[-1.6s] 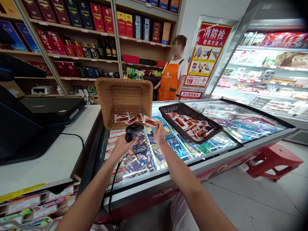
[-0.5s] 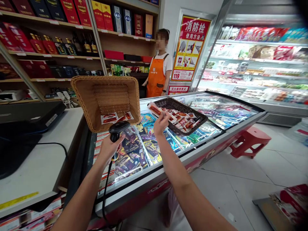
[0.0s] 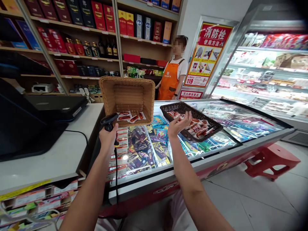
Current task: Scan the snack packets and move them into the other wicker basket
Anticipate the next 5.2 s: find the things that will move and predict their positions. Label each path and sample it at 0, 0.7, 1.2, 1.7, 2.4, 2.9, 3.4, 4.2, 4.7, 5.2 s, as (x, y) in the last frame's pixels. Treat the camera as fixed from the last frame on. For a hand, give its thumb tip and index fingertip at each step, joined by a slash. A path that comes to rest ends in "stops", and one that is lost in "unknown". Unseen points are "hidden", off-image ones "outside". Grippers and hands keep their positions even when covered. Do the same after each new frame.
black handheld barcode scanner: (109, 121) (112, 122) (123, 122) (139, 129) (139, 128) (129, 123) (106, 121) (117, 121) (136, 127) (136, 127)
red and white snack packet: (134, 119) (131, 119) (148, 117) (157, 120) (160, 118) hidden hidden hidden hidden hidden
red and white snack packet: (141, 116) (141, 116) (141, 116) (141, 116) (141, 116) (141, 116) (140, 116) (142, 117) (152, 121) (151, 121)
left hand: (119, 124)/(115, 128) (119, 126)/(117, 128) (127, 127)/(124, 131) (145, 136)/(139, 139) (145, 136)/(138, 139) (137, 129)/(130, 134) (114, 124)/(113, 126) (124, 126)/(121, 130) (142, 135)/(135, 138) (141, 134)/(135, 138)
right hand: (180, 117)/(183, 112) (130, 121)/(133, 121) (154, 117)/(155, 121) (164, 119)/(163, 122) (168, 119)/(166, 120) (175, 117)/(174, 115) (142, 121)/(139, 120) (144, 120)/(143, 119) (158, 125)/(154, 124) (158, 125)/(154, 124)

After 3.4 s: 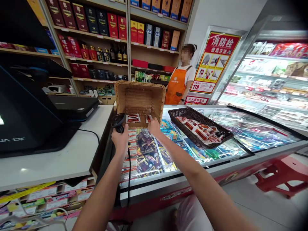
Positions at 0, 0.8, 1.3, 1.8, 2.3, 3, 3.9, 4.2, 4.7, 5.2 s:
black handheld barcode scanner: (119, 121) (129, 122) (147, 129) (147, 129) (148, 130) (149, 130) (122, 123) (112, 120) (125, 121) (147, 130)
red and white snack packet: (149, 119) (151, 119) (161, 124) (160, 124) (160, 124) (160, 124) hidden hidden hidden hidden
red and white snack packet: (133, 117) (133, 117) (133, 117) (133, 117) (133, 117) (133, 117) (133, 117) (133, 117) (138, 116) (164, 126)
left hand: (126, 125)/(125, 127) (135, 127)/(132, 131) (153, 137)/(146, 139) (152, 136)/(145, 139) (153, 137)/(147, 140) (154, 138)/(148, 140) unknown
right hand: (151, 123)/(148, 122) (153, 123)/(152, 121) (167, 128)/(164, 127) (167, 129)/(164, 127) (168, 129)/(164, 127) (167, 129)/(164, 127) (196, 121)/(197, 119) (140, 120)/(142, 119) (136, 118)/(140, 117) (166, 122)/(165, 124)

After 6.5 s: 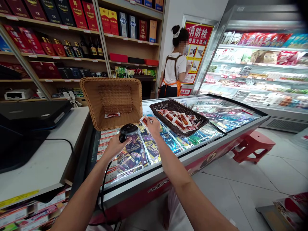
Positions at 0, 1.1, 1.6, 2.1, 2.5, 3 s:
black handheld barcode scanner: (128, 131) (93, 126) (96, 125) (113, 125) (124, 129) (124, 128)
red and white snack packet: (112, 116) (108, 118) (111, 118) (143, 123) (145, 120) (145, 121)
left hand: (133, 139)/(126, 141) (101, 129)/(99, 132) (105, 128)/(102, 130) (121, 130)/(116, 134) (132, 137)/(125, 139) (133, 136)/(125, 139)
right hand: (147, 118)/(146, 119) (112, 118)/(115, 115) (117, 121)/(116, 118) (143, 119)/(147, 121) (144, 120)/(147, 122) (143, 120)/(149, 121)

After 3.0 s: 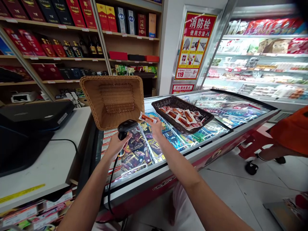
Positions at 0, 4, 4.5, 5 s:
black handheld barcode scanner: (126, 127) (121, 124) (112, 123) (110, 123)
shallow dark brown wicker basket: (182, 114) (169, 113) (142, 115) (111, 116)
left hand: (136, 135)/(128, 138) (130, 131)/(123, 135) (125, 128)/(118, 132) (121, 126)/(115, 131)
right hand: (146, 118)/(152, 119) (187, 116)/(189, 113) unknown

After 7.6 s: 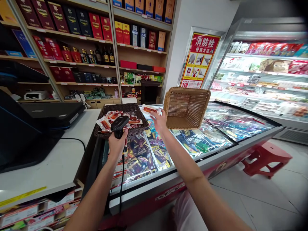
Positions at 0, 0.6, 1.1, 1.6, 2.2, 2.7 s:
black handheld barcode scanner: (119, 124) (138, 131) (140, 132) (135, 129) (109, 124) (116, 124)
red and white snack packet: (151, 110) (160, 122) (159, 123) (181, 123) (173, 119) (173, 119)
red and white snack packet: hidden hidden hidden hidden (131, 119) (138, 113)
left hand: (129, 129)/(124, 134) (145, 139)/(138, 141) (147, 140)/(139, 143) (143, 136)/(135, 140) (119, 127)/(115, 132) (125, 129)/(121, 133)
right hand: (151, 112)/(156, 108) (159, 120)/(162, 120) (157, 121)/(161, 121) (175, 118)/(178, 116) (132, 121)/(131, 120) (138, 115)/(139, 113)

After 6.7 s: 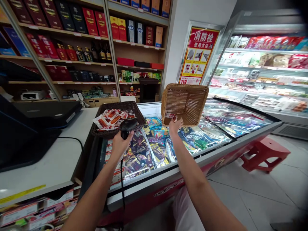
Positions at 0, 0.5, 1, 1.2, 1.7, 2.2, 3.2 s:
black handheld barcode scanner: (128, 126) (122, 124) (116, 122) (139, 132) (139, 131) (139, 130) (99, 122)
red and white snack packet: hidden (113, 118) (143, 114) (156, 120) (153, 121) (153, 121) (171, 119)
right hand: (172, 119)/(176, 115) (110, 119)/(117, 119) (145, 113)/(145, 113) (159, 118)/(157, 119) (160, 123)/(154, 120) (160, 123)/(154, 121) (134, 120)/(134, 121)

